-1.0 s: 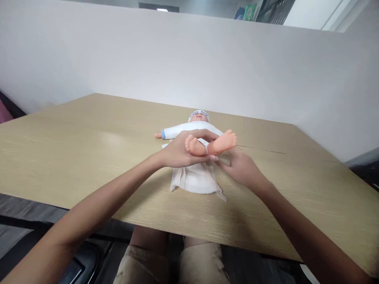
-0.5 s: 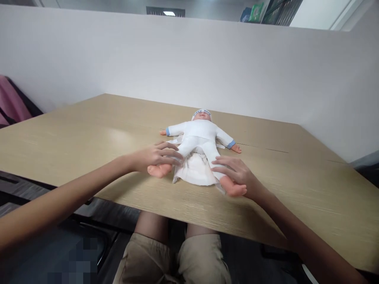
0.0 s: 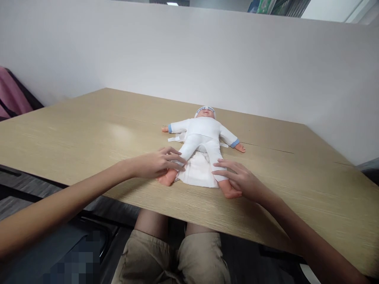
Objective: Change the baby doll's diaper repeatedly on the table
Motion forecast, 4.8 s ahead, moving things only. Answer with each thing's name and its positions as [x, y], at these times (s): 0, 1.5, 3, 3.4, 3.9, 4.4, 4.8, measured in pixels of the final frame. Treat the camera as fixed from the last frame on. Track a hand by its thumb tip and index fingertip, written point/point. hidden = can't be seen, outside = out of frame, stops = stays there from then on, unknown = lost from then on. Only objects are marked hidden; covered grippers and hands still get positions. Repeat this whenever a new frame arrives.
white diaper with orange band: [199, 166] [202, 147] [203, 152] [202, 152] stops
left hand: [168, 169]/[185, 172] [194, 128]/[193, 135] [222, 153]/[221, 140] [221, 152]/[221, 137] [184, 147]/[192, 137] [178, 150]/[170, 151] [183, 133]/[172, 140]
right hand: [228, 175]/[214, 175] [213, 131]/[216, 139] [224, 142]/[228, 148] [218, 141]/[217, 140] [220, 151]/[213, 138] [190, 136]/[189, 138] [188, 141]/[187, 134]

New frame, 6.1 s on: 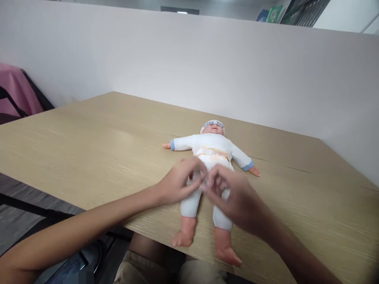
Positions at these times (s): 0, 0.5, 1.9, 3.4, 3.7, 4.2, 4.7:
left hand: [204, 176]/[204, 176] [206, 180]/[194, 177] [202, 171]/[193, 158] [201, 169]/[199, 164] [201, 165]/[199, 165] [199, 160]/[197, 165] [198, 160]/[197, 163]
right hand: [205, 185]/[211, 188] [211, 182]/[215, 184] [214, 178]/[223, 173] [211, 179]/[211, 178] [212, 177]/[214, 179] [217, 172]/[218, 178] [217, 173]/[219, 177]

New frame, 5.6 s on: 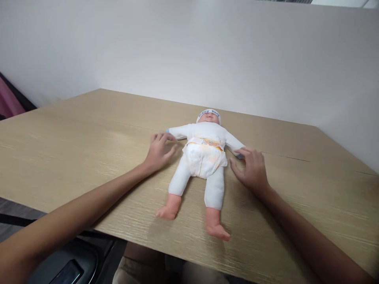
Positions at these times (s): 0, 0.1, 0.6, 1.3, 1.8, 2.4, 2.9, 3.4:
baby doll in white outfit: [206, 147] [206, 147] [207, 151] [208, 148] [263, 281] outside hidden outside
white diaper with orange band: [205, 157] [205, 158] [207, 165] [208, 160] outside outside outside outside
left hand: [179, 146]/[178, 140] [186, 139]/[184, 128] [187, 135]/[182, 129] [188, 135]/[180, 132] [178, 234]/[155, 215] outside outside outside
right hand: [232, 159]/[233, 151] [228, 148]/[231, 136] [226, 145]/[230, 135] [228, 144]/[229, 139] [272, 192]/[261, 169] outside outside outside

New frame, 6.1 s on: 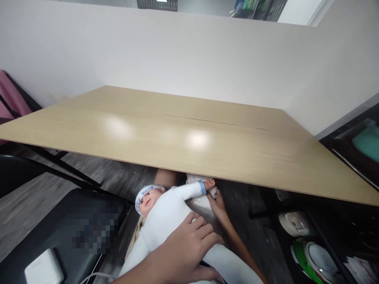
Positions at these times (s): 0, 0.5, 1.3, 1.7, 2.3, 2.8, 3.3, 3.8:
baby doll in white outfit: [185, 235] [183, 233] [184, 234] [181, 235] [178, 253] [190, 250] [213, 193] [209, 188]
white diaper with orange band: [203, 202] [202, 202] [202, 186] [202, 186] [202, 186] [202, 186] hidden hidden
left hand: [226, 283]/[222, 243] [225, 276]/[221, 239] [224, 274]/[221, 240] outside/[221, 251] [151, 254]/[148, 234] [148, 242]/[149, 229] [182, 167]/[183, 156] [177, 158]/[171, 152]
right hand: [205, 187]/[207, 186] [215, 193]/[217, 189] [225, 207]/[228, 201] [189, 196]/[182, 183] [173, 213]/[172, 202] [205, 215]/[199, 201] [235, 168]/[238, 164] [235, 167]/[236, 160]

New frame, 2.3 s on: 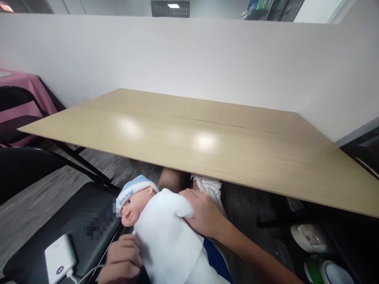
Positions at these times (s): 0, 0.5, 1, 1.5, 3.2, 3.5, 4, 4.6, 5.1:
baby doll in white outfit: [181, 252] [192, 251] [218, 196] [214, 190] [208, 129] stops
left hand: [155, 250]/[153, 230] [153, 238]/[154, 226] [188, 167]/[189, 157] [183, 158]/[178, 152] [187, 119]/[183, 112] [187, 119]/[183, 113] [180, 120]/[178, 115] [174, 116]/[173, 119] [182, 120]/[180, 116]
right hand: [177, 212]/[176, 201] [208, 215]/[203, 201] [241, 171]/[245, 167] [242, 171]/[243, 164] [225, 124]/[229, 123] [224, 125]/[228, 123] [229, 128]/[232, 125] [240, 128]/[238, 128] [231, 126]/[233, 125]

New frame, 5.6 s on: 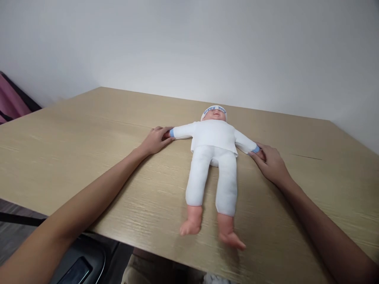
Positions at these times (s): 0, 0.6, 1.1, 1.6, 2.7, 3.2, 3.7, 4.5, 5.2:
baby doll in white outfit: [214, 145] [214, 146] [214, 146] [214, 146] [214, 146] [214, 146] [214, 146] [219, 139] [212, 137]
white diaper with orange band: hidden outside outside outside outside outside [204, 283] [211, 270] [207, 190]
left hand: [175, 138]/[174, 129] [165, 272]/[177, 244] outside unknown

